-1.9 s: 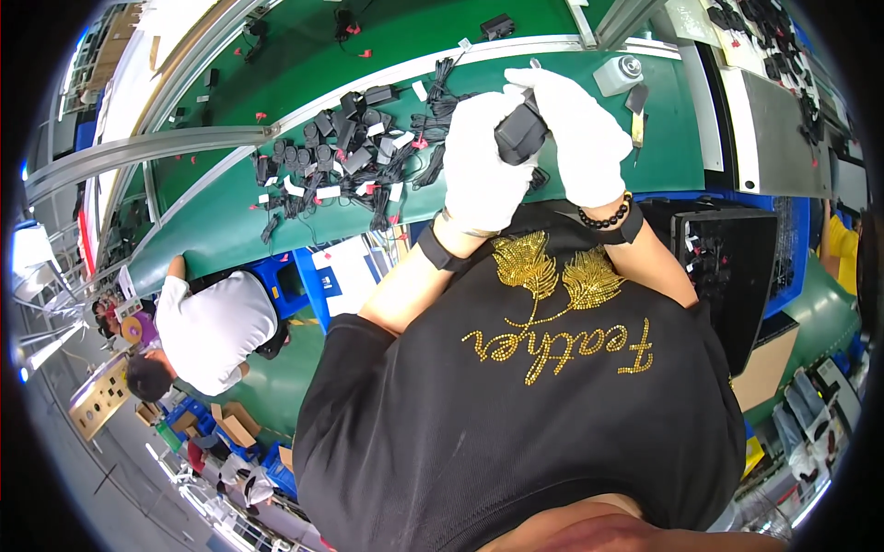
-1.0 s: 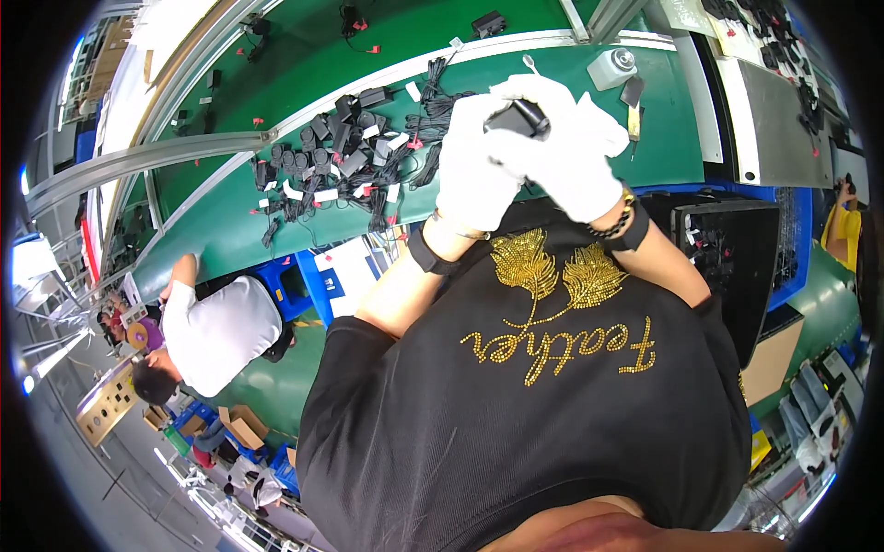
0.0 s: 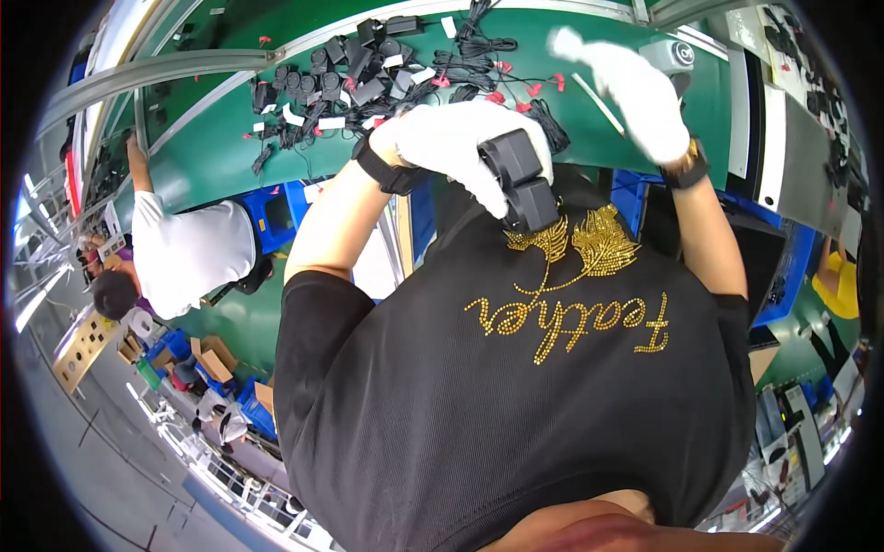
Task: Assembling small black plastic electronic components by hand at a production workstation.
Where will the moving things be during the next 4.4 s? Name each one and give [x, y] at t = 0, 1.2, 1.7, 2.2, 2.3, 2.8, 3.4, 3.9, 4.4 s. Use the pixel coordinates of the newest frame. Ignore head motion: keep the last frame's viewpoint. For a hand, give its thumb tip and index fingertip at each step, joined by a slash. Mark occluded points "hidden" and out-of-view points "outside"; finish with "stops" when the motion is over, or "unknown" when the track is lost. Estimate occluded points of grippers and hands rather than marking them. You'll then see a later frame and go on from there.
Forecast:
pair of black power adapters: [519, 179] [560, 252] [557, 231] [556, 219] [548, 217] [557, 205] [547, 200] [529, 119] [503, 58]
small white cleaning brush: [580, 52] [582, 196] [607, 155] [564, 198] [586, 256] [584, 209] [636, 208] [597, 127] [597, 53]
left hand: [500, 217]/[533, 174] [526, 262]/[520, 209] [538, 254]/[561, 233] [528, 246]/[574, 210] [522, 254]/[562, 210] [558, 247]/[552, 203] [556, 236]/[543, 196] [536, 128]/[540, 101] [513, 73]/[507, 41]
right hand: [601, 77]/[587, 66] [614, 187]/[612, 167] [626, 171]/[624, 158] [604, 206]/[607, 191] [603, 247]/[634, 232] [619, 224]/[605, 213] [650, 217]/[655, 207] [628, 148]/[604, 119] [571, 78]/[582, 42]

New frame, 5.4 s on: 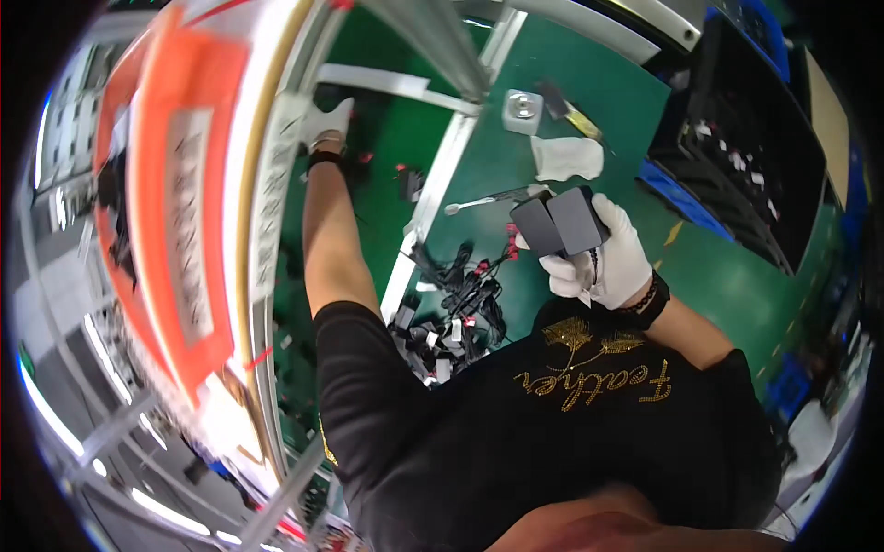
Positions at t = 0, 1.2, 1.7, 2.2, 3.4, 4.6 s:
pair of black power adapters: [559, 224] [708, 251] hidden hidden hidden hidden
black power adapter with cable: hidden [336, 214] [396, 224] [401, 227] [402, 216] [493, 346]
black power adapter with cable: [410, 182] [410, 182] [410, 182] [410, 182] [407, 186] [524, 326]
left hand: [357, 96]/[310, 93] [353, 238]/[352, 239] [434, 294]/[430, 279] [454, 302]/[443, 278] [410, 230]/[389, 221] [516, 357]/[476, 328]
right hand: [598, 186]/[537, 194] [749, 235]/[675, 263] unknown

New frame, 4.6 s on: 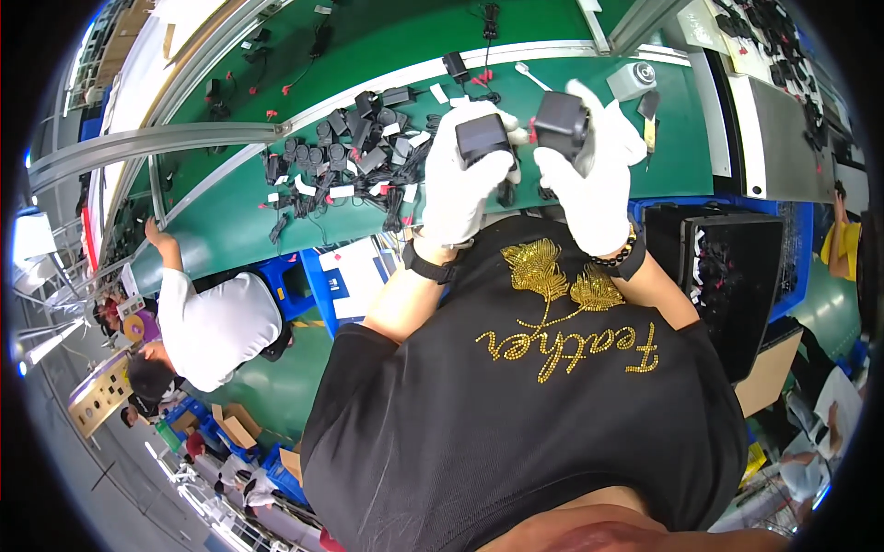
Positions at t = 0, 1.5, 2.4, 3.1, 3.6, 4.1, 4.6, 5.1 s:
black power adapter with cable: [482, 141] [530, 161] [552, 162] [559, 154] [549, 130] [595, 74] [596, 80] [586, 94]
black power adapter with cable: [559, 123] [594, 249] [599, 153] [602, 146] [579, 119] [641, 78] [651, 88] [641, 104]
left hand: [503, 156]/[493, 111] [502, 130]/[541, 135] [588, 185]/[560, 129] [589, 173]/[568, 126] [576, 153]/[549, 101] outside outside [506, 14]/[493, 14]
right hand: [547, 143]/[574, 88] [571, 276]/[570, 206] [607, 176]/[616, 140] [614, 163]/[615, 137] [567, 156]/[604, 97] [669, 79]/[614, 43] [685, 104]/[625, 50] [668, 109]/[613, 65]

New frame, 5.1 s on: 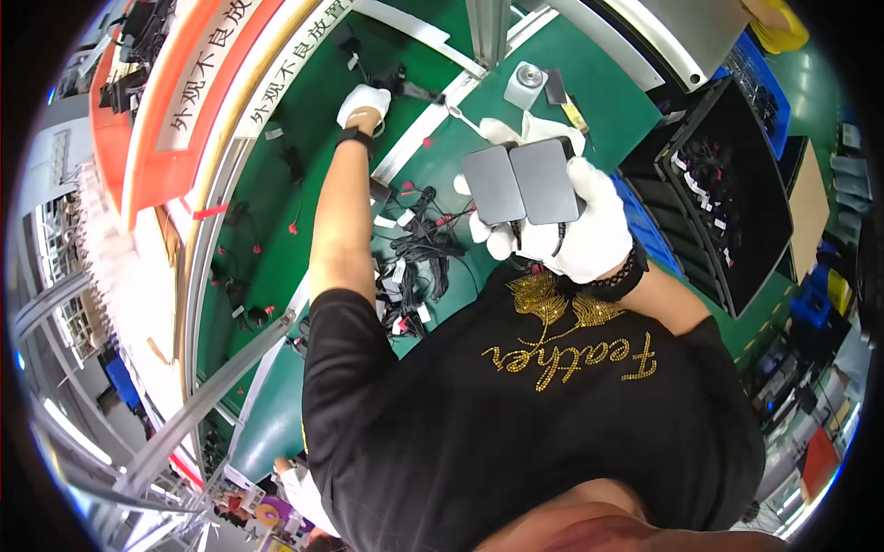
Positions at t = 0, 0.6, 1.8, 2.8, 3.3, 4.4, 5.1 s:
black power adapter with cable: [391, 83] [422, 180] [459, 180] [375, 232] [402, 235] [532, 251] [518, 252]
black power adapter with cable: hidden [458, 102] [458, 102] [461, 131] [463, 146] [558, 216] [536, 224]
left hand: [380, 93]/[372, 99] [415, 197]/[387, 189] [451, 206]/[421, 189] [342, 244]/[358, 205] [390, 244]/[393, 202] [567, 234]/[528, 204] [537, 233]/[501, 209]
right hand: [573, 145]/[497, 135] [832, 236]/[831, 161] [688, 213]/[675, 197] [395, 106]/[396, 76] [467, 165]/[448, 138] [561, 202]/[530, 168] [543, 189]/[497, 184]

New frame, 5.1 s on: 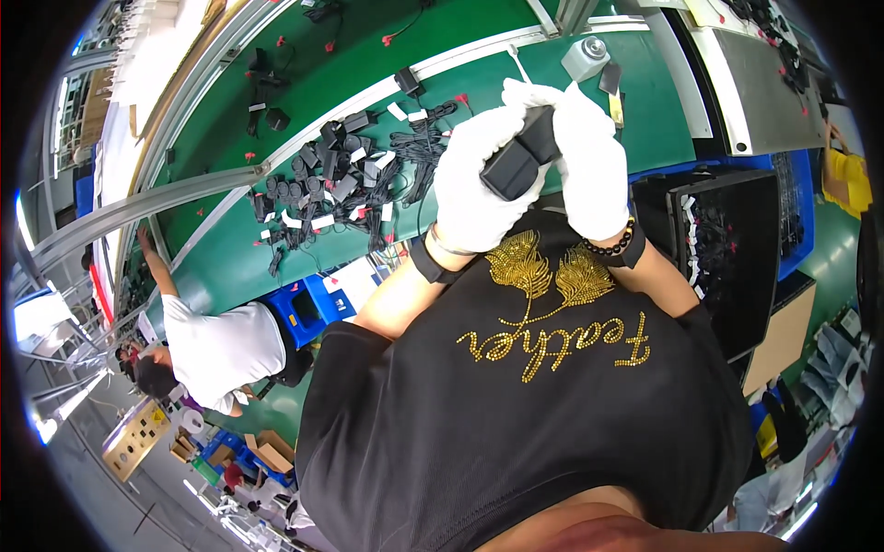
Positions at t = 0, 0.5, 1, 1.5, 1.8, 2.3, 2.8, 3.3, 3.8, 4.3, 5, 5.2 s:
black power adapter with cable: [510, 170] [528, 115] [527, 92] [528, 95] [520, 96] [694, 164] hidden hidden hidden hidden hidden hidden
black power adapter with cable: [541, 134] [538, 91] [578, 105] [580, 117] [574, 112] [707, 184] hidden hidden hidden hidden hidden hidden
black power adapter with cable: hidden hidden hidden [349, 7] outside [434, 32] [454, 23] stops
left hand: [536, 165]/[513, 117] [545, 141]/[520, 78] [435, 22]/[416, 11] [388, 24]/[380, 27] [416, 19]/[418, 28] [445, 150]/[438, 142] [429, 146]/[421, 144] [418, 153]/[409, 150] [426, 160]/[419, 155] [427, 164]/[422, 157] [470, 149]/[450, 132] [599, 159]/[602, 140]
right hand: [561, 109]/[521, 91] [507, 124]/[539, 63] [608, 68]/[535, 51] [612, 80]/[535, 50] [621, 80]/[523, 55] [765, 183]/[721, 163] [823, 303]/[859, 287] [663, 297]/[659, 278] [662, 287]/[656, 267] [660, 195]/[675, 187] [686, 214]/[694, 196] [683, 217]/[690, 195]

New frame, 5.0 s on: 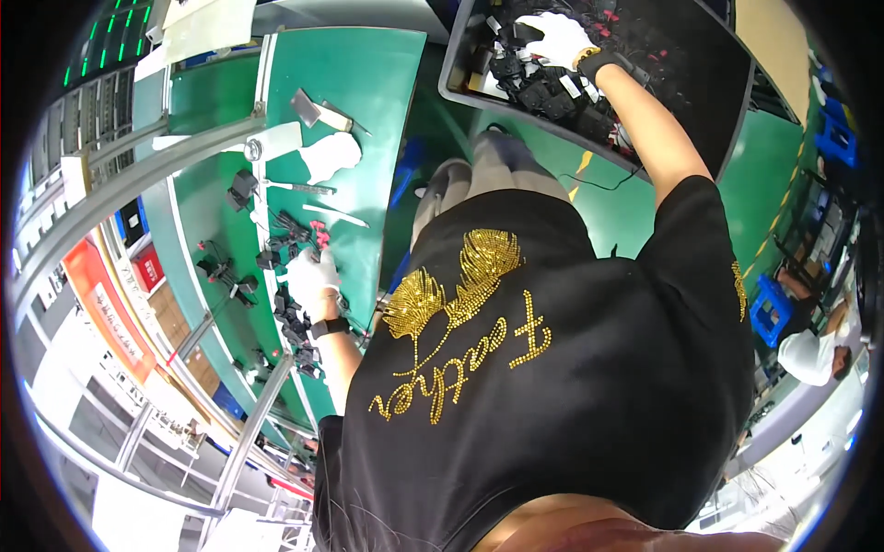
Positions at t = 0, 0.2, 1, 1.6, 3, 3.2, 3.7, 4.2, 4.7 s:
left hand: [327, 248]/[312, 250] [352, 182]/[341, 165] [479, 82]/[486, 72] [502, 88]/[480, 71] [484, 67]/[487, 64] [475, 73]/[478, 66] [485, 85]/[487, 77] [501, 102]/[489, 100] [503, 107]/[497, 108]
right hand: [532, 45]/[519, 21] [526, 56]/[507, 31] [616, 87]/[600, 66] [633, 144]/[612, 132] [525, 70]/[520, 67] [531, 78]/[521, 76] [519, 83]/[521, 84] [468, 57]/[481, 66] [482, 79]/[484, 79]

